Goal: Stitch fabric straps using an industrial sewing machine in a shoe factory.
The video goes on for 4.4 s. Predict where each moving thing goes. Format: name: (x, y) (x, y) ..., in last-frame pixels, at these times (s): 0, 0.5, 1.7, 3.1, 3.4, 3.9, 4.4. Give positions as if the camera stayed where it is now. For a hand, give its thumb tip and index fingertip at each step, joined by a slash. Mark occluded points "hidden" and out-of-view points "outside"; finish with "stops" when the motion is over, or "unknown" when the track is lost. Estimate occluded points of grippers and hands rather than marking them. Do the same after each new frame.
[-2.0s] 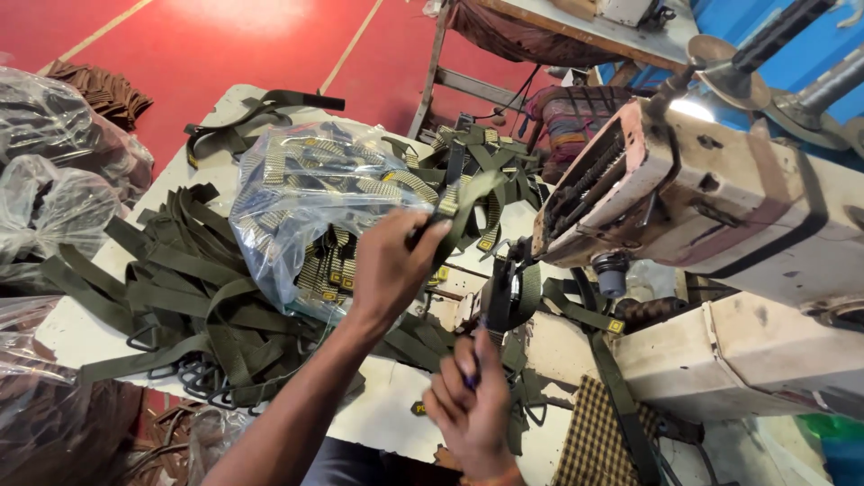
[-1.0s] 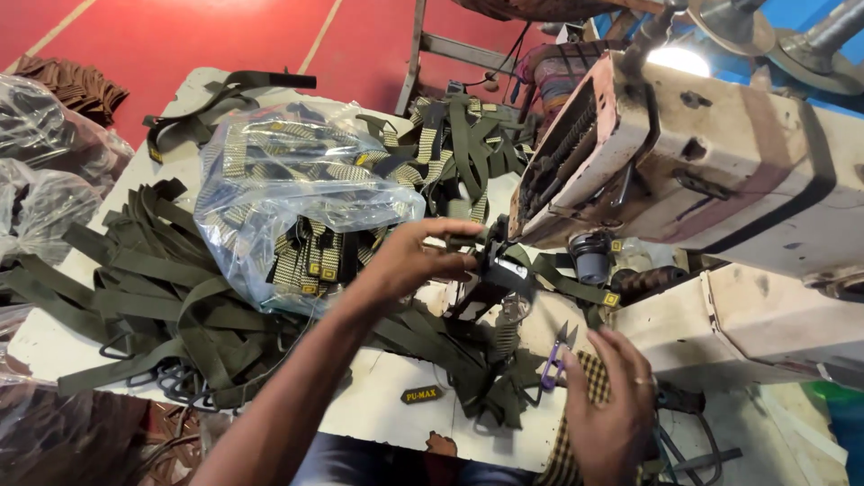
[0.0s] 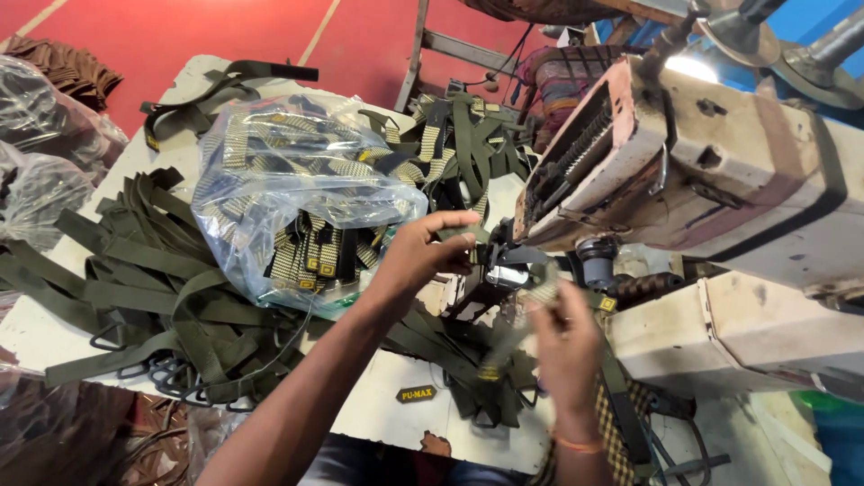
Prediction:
joined green and striped strap: (513, 257) (489, 260) (484, 270) (488, 196) (467, 213) stops
left hand: (471, 243)/(479, 225) (477, 299)/(477, 268) (478, 281)/(472, 253) (507, 184)/(522, 169) (435, 313)/(442, 311) unknown
right hand: (536, 304)/(554, 286) (513, 245)/(516, 226) (558, 292)/(556, 281) unknown

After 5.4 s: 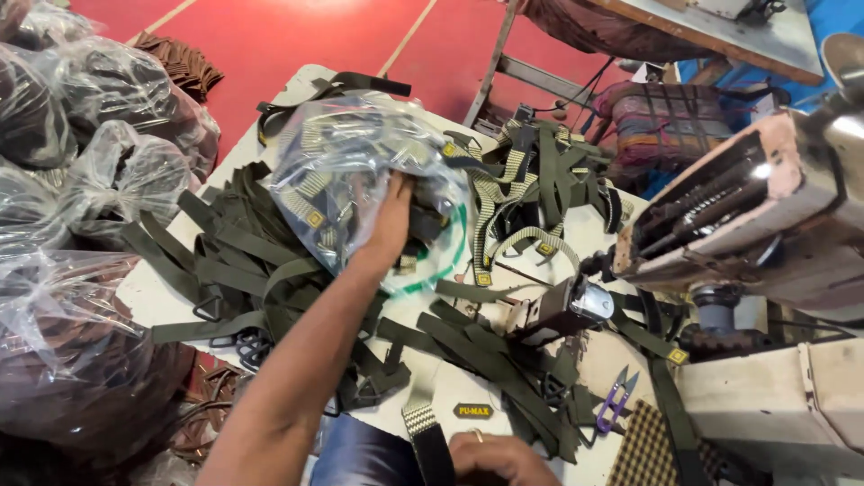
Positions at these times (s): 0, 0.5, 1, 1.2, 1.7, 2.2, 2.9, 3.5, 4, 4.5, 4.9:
striped strap with black velcro: (424, 425) (430, 396) (487, 461) (488, 433) (513, 421) (535, 407) (537, 429) (539, 430) (541, 434) (547, 438) (542, 440)
olive strap with triangle ring: hidden hidden hidden (554, 382) (555, 391) (566, 425) (538, 457) (538, 457) (539, 461) stops
clear plastic bag of striped straps: (371, 189) (384, 171) stops
left hand: (407, 200)/(412, 177) (427, 377)/(449, 395) (463, 481)/outside (472, 453)/(462, 462) (511, 433)/(517, 429) (530, 409)/(530, 406) (536, 431)/(538, 426) (543, 436)/(543, 415) (532, 430)/(539, 424) (540, 437)/(541, 424) (533, 436)/(545, 430)
right hand: (454, 476)/(451, 466) outside (509, 451)/(501, 426) (515, 450)/(513, 425) (571, 417)/(599, 388) (581, 439)/(581, 410) (549, 450)/(540, 420) (548, 445)/(535, 415) (549, 439)/(538, 421) (548, 446)/(530, 422) (543, 447)/(532, 434)

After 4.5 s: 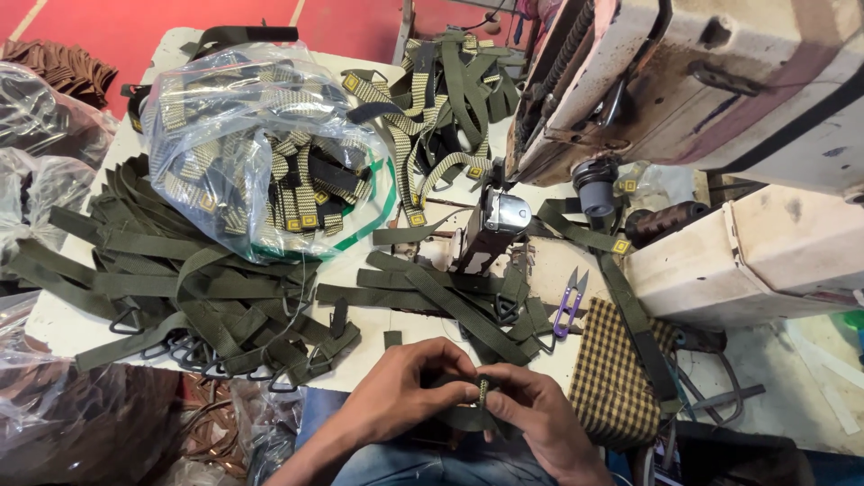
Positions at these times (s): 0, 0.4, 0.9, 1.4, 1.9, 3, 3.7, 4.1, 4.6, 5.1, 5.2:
joined green and striped strap: (452, 162) (452, 162) (452, 162) (452, 162) (452, 162) (452, 162) (429, 179) (361, 233) stops
striped strap with black velcro: (479, 392) (476, 395) (478, 383) (480, 375) (480, 379) (469, 234) (451, 190) (443, 192) (403, 252) (420, 288) (408, 288)
olive strap with triangle ring: (470, 417) (470, 419) (473, 411) (478, 408) (483, 412) (458, 286) (449, 251) (451, 254) (484, 250) stops
left hand: (465, 394)/(467, 380) (454, 395)/(467, 386) (457, 385)/(463, 379) (461, 384)/(473, 373) (464, 385)/(476, 377) (474, 242)/(469, 252) (463, 205)/(460, 212) (462, 203)/(459, 215) (445, 227)/(452, 217) (451, 243)/(456, 223) (451, 241)/(457, 222)
right hand: (484, 399)/(467, 378) (484, 400)/(472, 390) (483, 397)/(474, 384) (482, 391)/(472, 383) (486, 399)/(475, 382) (492, 258)/(503, 246) (490, 236)/(494, 218) (495, 222)/(498, 207) (504, 196)/(520, 194) (508, 202)/(524, 190) (526, 213)/(536, 202)

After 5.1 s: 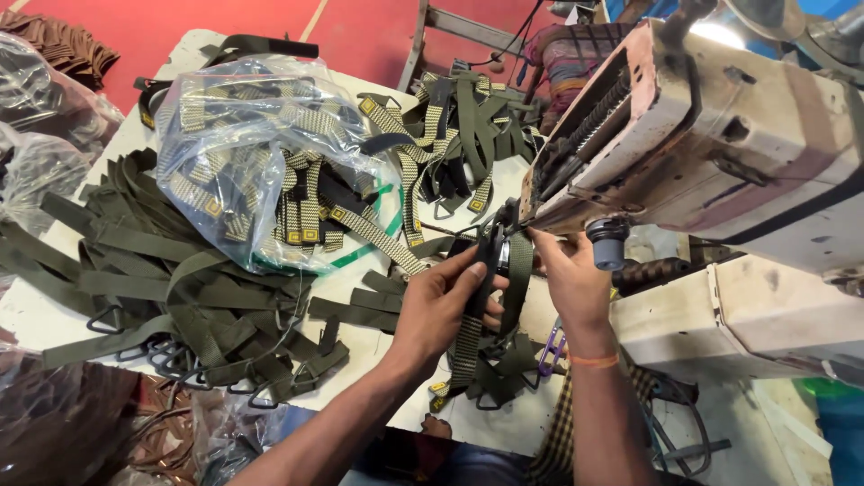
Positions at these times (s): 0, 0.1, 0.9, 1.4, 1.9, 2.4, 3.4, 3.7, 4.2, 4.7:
purple thread snips: (552, 348) (552, 348) (583, 344) (480, 353) (458, 298) (467, 275) (411, 234) (372, 188) (406, 314) (592, 392)
joined green and striped strap: (391, 246) (391, 246) (391, 247) (453, 213) (438, 205) (422, 205) (342, 46) (326, 73) (410, 65) (468, 105)
striped strap with black velcro: (473, 311) (473, 311) (494, 304) stops
left hand: (478, 266)/(481, 247) (479, 265)/(483, 247) (460, 260)/(449, 226) (440, 231)/(435, 218) (422, 227)/(412, 217) (405, 226)/(395, 222) (319, 48)/(311, 46) (284, 74)/(280, 76) outside (450, 202)/(442, 203)
right hand: (531, 233)/(545, 224) (548, 246)/(555, 237) (573, 361)/(582, 357) (480, 372)/(454, 382) (475, 285)/(443, 306) (486, 263)/(452, 285) (390, 244)/(400, 244) (350, 191)/(365, 192) (387, 319)/(399, 305) (567, 394)/(576, 389)

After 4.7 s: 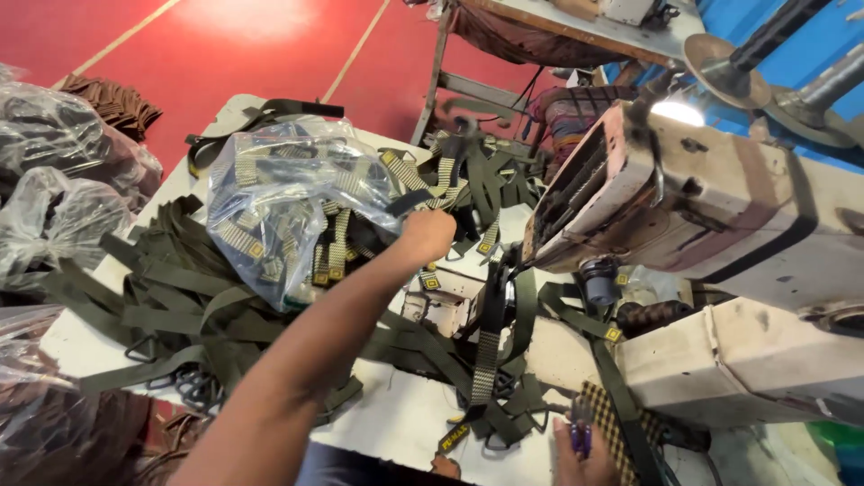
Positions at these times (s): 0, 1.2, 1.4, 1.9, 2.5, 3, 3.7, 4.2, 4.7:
purple thread snips: (581, 425) (558, 404) (565, 395) hidden hidden (562, 399) stops
striped strap with black velcro: (489, 331) (489, 331) (489, 331) (524, 286) (496, 278) (497, 276) (484, 276) (482, 275) (482, 261)
olive strap with triangle ring: (525, 304) (525, 304) (525, 304) (449, 254) (452, 252) (459, 244) (462, 267) (448, 285) (462, 293)
left hand: (440, 240)/(433, 240) (463, 249)/(449, 258) (485, 221)/(492, 231) (468, 288)/(473, 263) (469, 282)/(473, 259) (472, 279)/(479, 254) (466, 289)/(477, 266) (472, 321)/(473, 285) (458, 267)/(463, 248)
right hand: (557, 428)/(566, 422) (548, 414)/(559, 402) (543, 398)/(561, 388) (548, 322)/(549, 297) (516, 323)/(503, 278) (515, 322)/(504, 276) (522, 281)/(531, 263) (500, 249)/(496, 234) (515, 235)/(525, 221)

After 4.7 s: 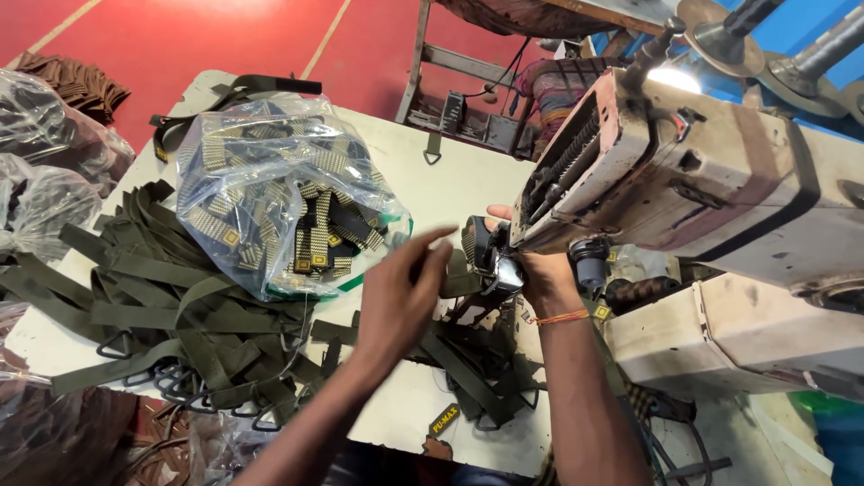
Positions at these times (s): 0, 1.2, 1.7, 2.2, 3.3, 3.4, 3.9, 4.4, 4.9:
striped strap with black velcro: (479, 246) (415, 258) (419, 240) (489, 262) (413, 249) stops
olive strap with triangle ring: (459, 278) (505, 293) (509, 298) hidden (436, 264) stops
striped strap with black velcro: hidden hidden hidden hidden (362, 276) (377, 297) (479, 425) (428, 448) (446, 433)
left hand: (455, 253)/(460, 232) (463, 280)/(462, 248) (475, 266)/(481, 241) (481, 261)/(486, 243) (322, 232)/(332, 214) (323, 231)/(333, 214) (450, 432)/(458, 404) (407, 455)/(408, 451) (432, 429)/(431, 432)
right hand: (513, 218)/(522, 203) (717, 363)/(728, 348) unknown

